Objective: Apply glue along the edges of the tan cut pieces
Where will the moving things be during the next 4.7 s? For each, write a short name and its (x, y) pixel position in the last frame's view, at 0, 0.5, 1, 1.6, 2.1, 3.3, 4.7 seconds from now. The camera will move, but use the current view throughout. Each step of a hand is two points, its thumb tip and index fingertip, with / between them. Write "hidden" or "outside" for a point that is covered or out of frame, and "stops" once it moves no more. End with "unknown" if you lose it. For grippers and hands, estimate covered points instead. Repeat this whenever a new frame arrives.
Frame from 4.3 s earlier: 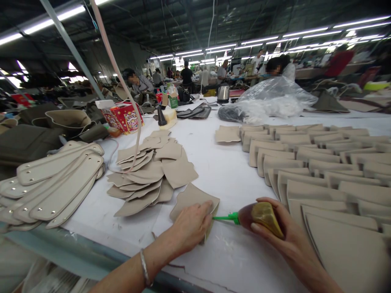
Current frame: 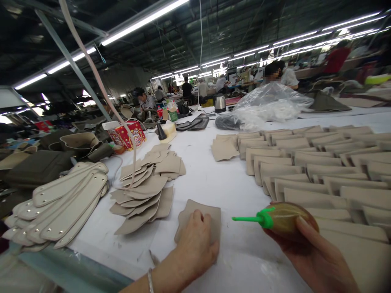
glue squeeze bottle with green nozzle: (287, 221) (284, 220) (272, 224) (258, 228) (260, 223) (256, 252) (262, 240)
left hand: (214, 243)/(210, 227) (214, 244)/(214, 221) (210, 227)/(218, 223) (209, 227)/(219, 224) (210, 229)/(217, 228) (210, 228)/(218, 220) (210, 227)/(218, 219)

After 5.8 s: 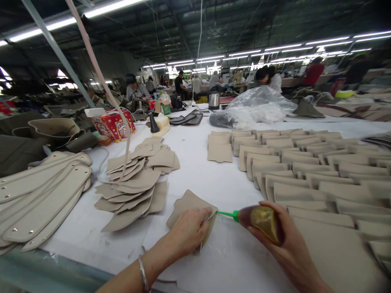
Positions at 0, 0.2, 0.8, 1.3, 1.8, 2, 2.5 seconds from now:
glue squeeze bottle with green nozzle: (258, 221) (259, 220) (274, 217) (258, 224) (278, 224) (292, 218) (263, 220)
right hand: (253, 223)/(261, 205) (254, 223)/(261, 205) (274, 211)/(267, 203) (251, 226)/(258, 206) (278, 223)/(273, 206) (298, 210)/(289, 203) (257, 223)/(264, 202)

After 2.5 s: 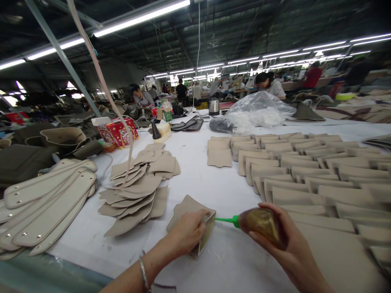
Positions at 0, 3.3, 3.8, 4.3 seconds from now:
glue squeeze bottle with green nozzle: (259, 225) hidden hidden (291, 222)
tan cut piece: (191, 220) (221, 157) stops
tan cut piece: (162, 164) (162, 164) (168, 175) (179, 194)
left hand: (203, 222)/(215, 214) (202, 167)/(204, 154) unknown

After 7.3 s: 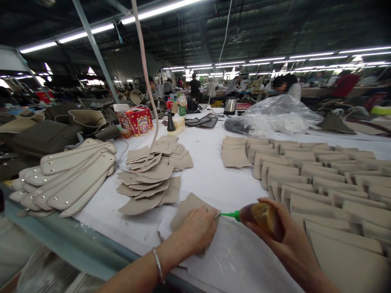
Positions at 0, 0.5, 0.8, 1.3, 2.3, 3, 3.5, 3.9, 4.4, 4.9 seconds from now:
glue squeeze bottle with green nozzle: (260, 219) (260, 222) (260, 227) (256, 243) (256, 243) (265, 229) (281, 223) (284, 227) (289, 227) (294, 230)
tan cut piece: (194, 217) (195, 217) (195, 218) (196, 219) (196, 218) (195, 219) (200, 223) stops
left hand: (211, 221)/(218, 220) (211, 222)/(219, 218) (212, 222)/(219, 216) (212, 222)/(218, 216) (212, 222)/(219, 217) (213, 222)/(219, 214) (209, 219)/(206, 204) (208, 214)/(206, 204) (194, 210)/(192, 196) (205, 217)/(203, 206)
right hand: (251, 220)/(258, 203) (253, 223)/(261, 206) (254, 229)/(260, 212) (253, 241)/(255, 222) (254, 241)/(257, 221) (265, 225)/(260, 215) (286, 217)/(277, 212) (290, 219)/(279, 213) (296, 221)/(283, 213) (304, 222)/(290, 214)

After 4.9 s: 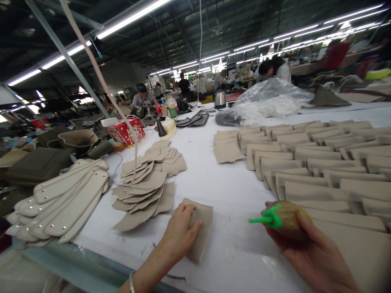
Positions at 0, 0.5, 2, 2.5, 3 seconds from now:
glue squeeze bottle with green nozzle: (287, 221) (303, 222) (278, 226) (278, 225) (272, 227)
left hand: (198, 221)/(197, 209) (187, 215)/(183, 202) (188, 201)/(183, 206) stops
right hand: (295, 211)/(282, 204) (311, 211)/(280, 204) (273, 228)/(278, 206) (274, 226)/(277, 205) (266, 229)/(270, 207)

